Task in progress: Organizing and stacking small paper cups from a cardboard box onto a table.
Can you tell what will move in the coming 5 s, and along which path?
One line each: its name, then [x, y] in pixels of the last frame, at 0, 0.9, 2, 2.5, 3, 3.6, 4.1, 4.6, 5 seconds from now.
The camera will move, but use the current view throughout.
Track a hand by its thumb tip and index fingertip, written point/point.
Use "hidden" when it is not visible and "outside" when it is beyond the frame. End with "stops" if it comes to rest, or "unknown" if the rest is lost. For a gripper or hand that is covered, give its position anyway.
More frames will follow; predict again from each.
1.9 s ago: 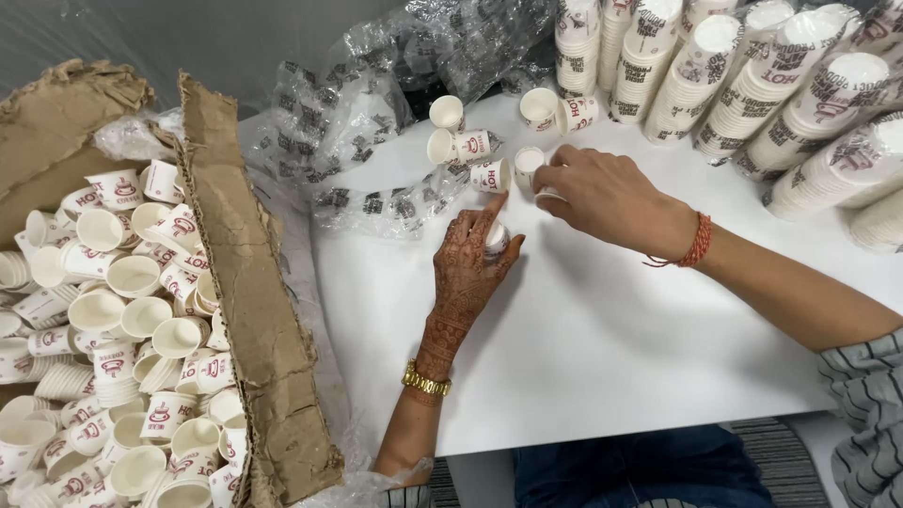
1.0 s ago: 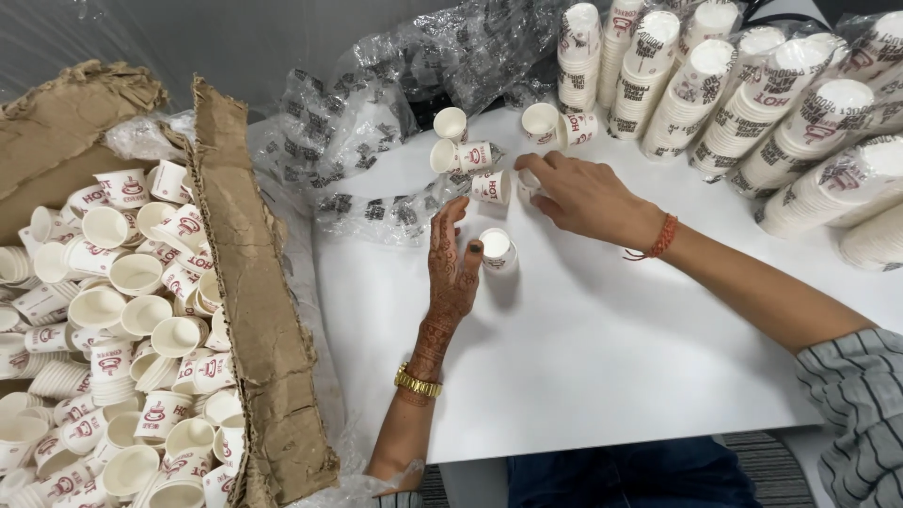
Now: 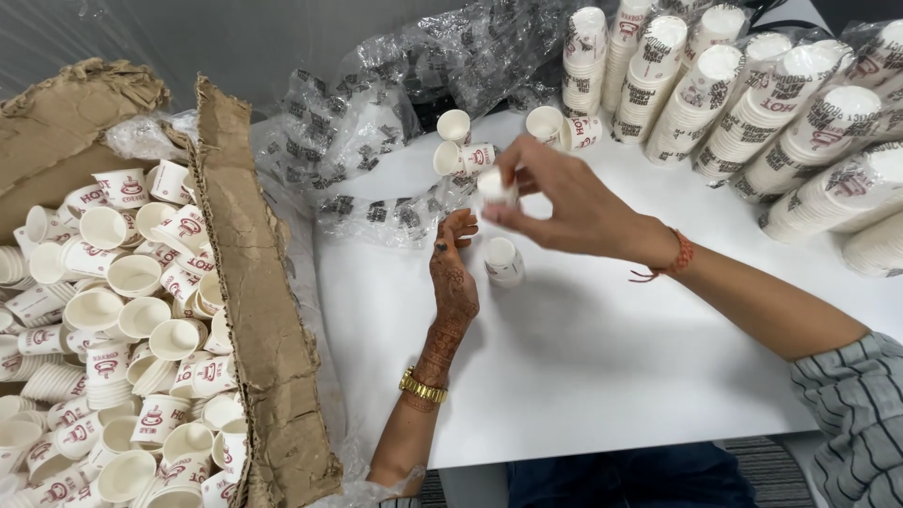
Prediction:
growing stack of paper cups: [502, 261] [502, 261] [513, 245] [492, 264] [517, 262] stops
white paper cup: [546, 127] hidden [558, 144] [503, 247] hidden hidden hidden hidden hidden
white paper cup: [453, 127] [453, 127] [453, 127] [453, 127] [453, 127] [443, 142] [434, 198] [429, 261] [478, 268]
white paper cup: [449, 158] [449, 158] [449, 158] [449, 158] [439, 172] [458, 189] [460, 214] [468, 203] [473, 222]
left hand: [438, 240]/[467, 210] [466, 212]/[487, 200] [542, 254]/[516, 219] [531, 270]/[465, 213] [513, 266]/[477, 212] [460, 223]/[456, 195] [455, 215]/[450, 196] [482, 247]/[458, 221] [545, 269]/[522, 237]
right hand: [491, 197]/[509, 171] [534, 175]/[545, 161] [532, 143]/[527, 151] [480, 275]/[497, 241] [448, 183]/[463, 122] [503, 186]/[494, 159] [514, 207]/[499, 191] [528, 193]/[514, 160] [536, 214]/[526, 189]

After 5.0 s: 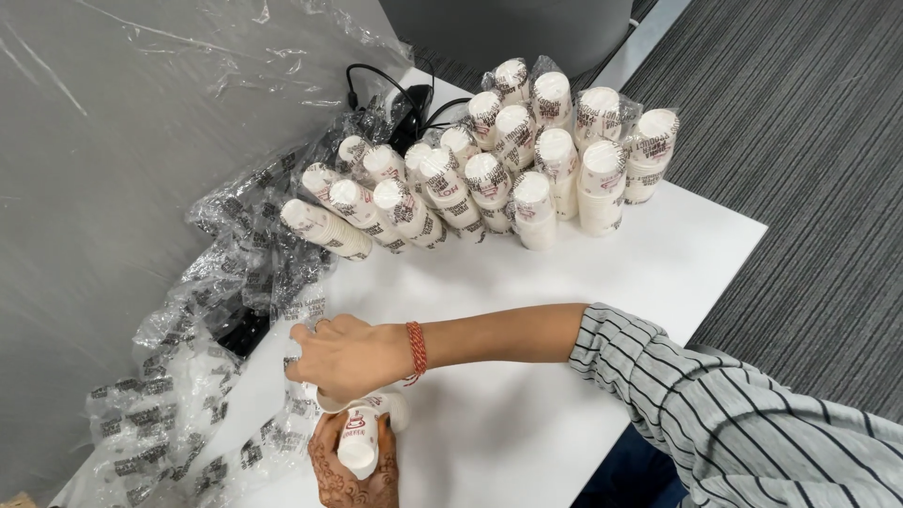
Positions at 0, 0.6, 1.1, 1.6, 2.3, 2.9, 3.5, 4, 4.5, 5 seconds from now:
growing stack of paper cups: [387, 413] [369, 422] [367, 423] [365, 425] [368, 420] [370, 416] [368, 422] [360, 419] [383, 419] [383, 419]
paper cup with red logo: [319, 345] [319, 345] [319, 345] [319, 345] [319, 345] [350, 355] [351, 408] [366, 386] hidden hidden
left hand: [384, 419]/[342, 414] [395, 426]/[366, 412] [423, 479]/[394, 456] [395, 407]/[358, 398] [401, 411]/[370, 397] [389, 414]/[355, 406] [404, 409]/[378, 404] outside/[324, 505] outside outside
right hand: [336, 390]/[316, 376] [345, 405]/[303, 384] [349, 444]/[323, 437] [360, 422]/[340, 413] [318, 494]/[307, 445] [337, 374]/[321, 360] [324, 480]/[317, 443] [379, 437]/[338, 413] [466, 380]/[441, 338] [473, 413]/[442, 387]

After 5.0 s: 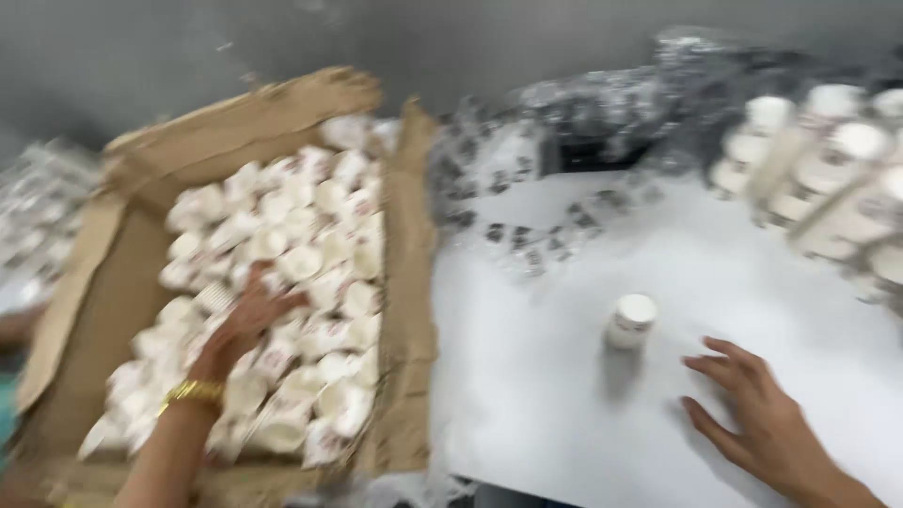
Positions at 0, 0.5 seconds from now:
left hand: [259, 342]/[288, 324] [472, 205]/[504, 202]
right hand: [684, 403]/[686, 359] [714, 438]/[698, 401]

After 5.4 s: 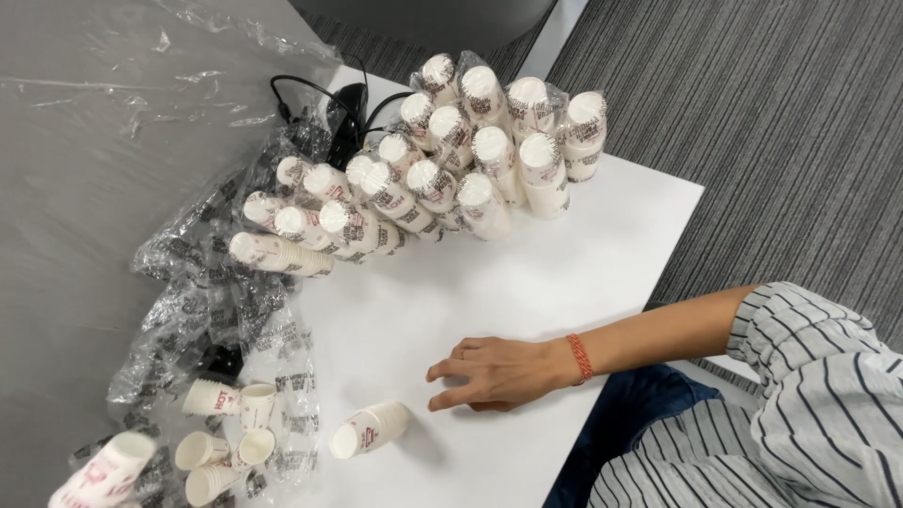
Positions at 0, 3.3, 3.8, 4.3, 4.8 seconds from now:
right hand: [467, 407]/[433, 410] [423, 416]/[392, 417] [421, 422]/[391, 422] [421, 424]/[391, 422] [413, 412]/[381, 401]

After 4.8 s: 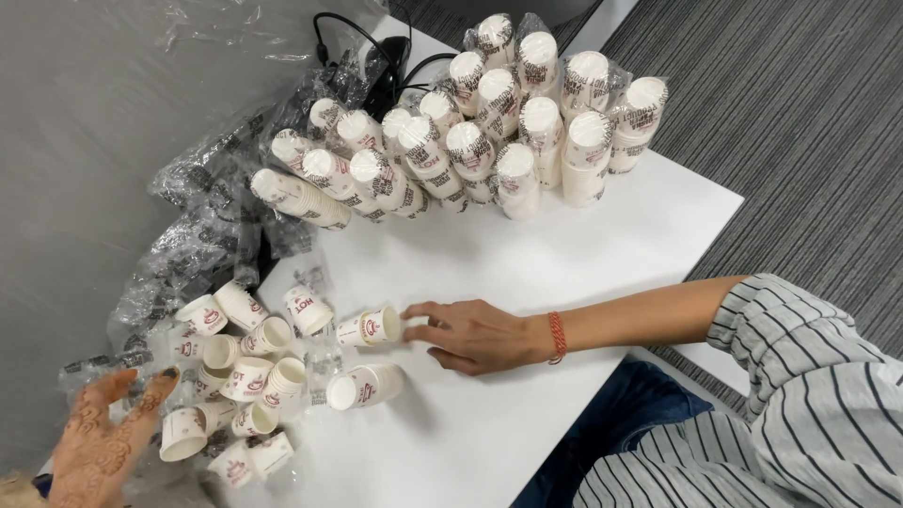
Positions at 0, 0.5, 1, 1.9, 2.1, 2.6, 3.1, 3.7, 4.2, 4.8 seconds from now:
paper cup printed HOT: [375, 326] [331, 328] [322, 329] [276, 322] [277, 344] [341, 292] stops
paper cup with red logo: [348, 332] [348, 332] [348, 332] [348, 332] [348, 332] [348, 332] hidden hidden [280, 410] [312, 446]
paper cup with coffee logo: hidden hidden hidden [139, 440] [118, 472] [90, 472] outside [91, 492] [65, 480] [178, 478]
left hand: [161, 446]/[166, 383] [268, 385]/[228, 363] [250, 380]/[237, 385] [127, 453]/[80, 454] [101, 489]/[53, 475] [84, 494]/[54, 494] outside [115, 501]/outside [117, 474]/[24, 507] [206, 476]/[122, 450]
right hand: [438, 358]/[410, 341] [347, 318]/[306, 298] [351, 313]/[295, 313] [284, 323]/[221, 323] [271, 367]/[210, 365] [375, 500]/outside outside outside [281, 449]/[242, 401] [321, 426]/[275, 391]

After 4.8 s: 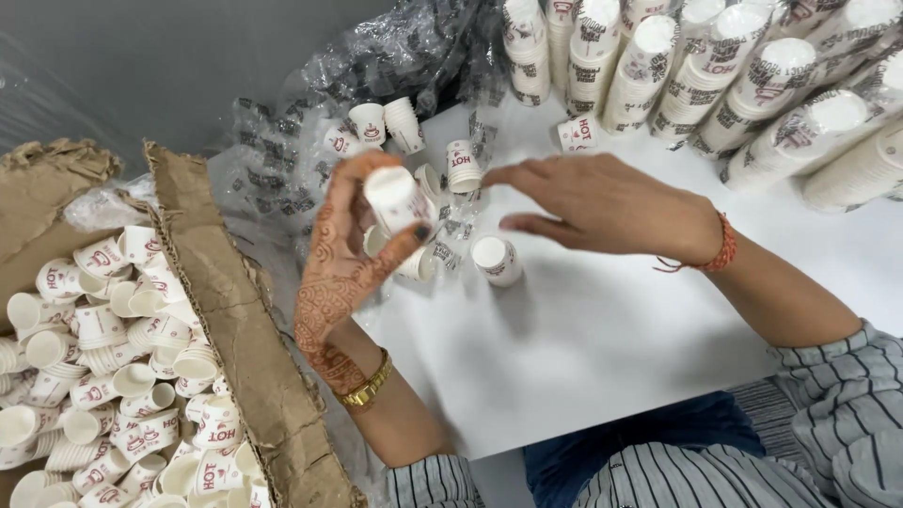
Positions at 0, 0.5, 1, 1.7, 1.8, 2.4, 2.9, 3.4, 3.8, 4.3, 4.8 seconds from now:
growing stack of paper cups: [497, 261] [503, 254] [495, 264] [435, 318] [426, 328] [434, 294] [483, 272] stops
paper cup printed HOT: [576, 134] [583, 113] [494, 241] [526, 319] [526, 319] [526, 319] [526, 319] [519, 302] [512, 285] [485, 252] [478, 267]
paper cup with coffee logo: [398, 202] [498, 244] hidden hidden hidden hidden hidden hidden hidden hidden hidden
short stack of paper cups: [416, 262] [416, 262] [416, 262] [416, 262] [416, 262] [416, 262] [416, 262] [408, 245] [387, 228] [359, 204] [350, 190]
left hand: [417, 216]/[373, 148] [513, 274]/[509, 234] [443, 281]/[427, 197] [396, 185]/[375, 144] [382, 201]/[362, 162] [366, 234]/[342, 193] [394, 250]/[372, 207] [394, 266]/[386, 221] [396, 263]/[371, 215] [375, 222]/[340, 198] [370, 210]/[338, 192]
right hand: [510, 243]/[488, 188] [596, 154]/[575, 118] [495, 255]/[486, 210] [466, 377]/[427, 361] [454, 377]/[417, 348] [444, 319]/[423, 273] [487, 305]/[452, 254] [542, 344]/[515, 319] [517, 317]/[487, 271] [494, 281]/[478, 222] [487, 295]/[470, 241]

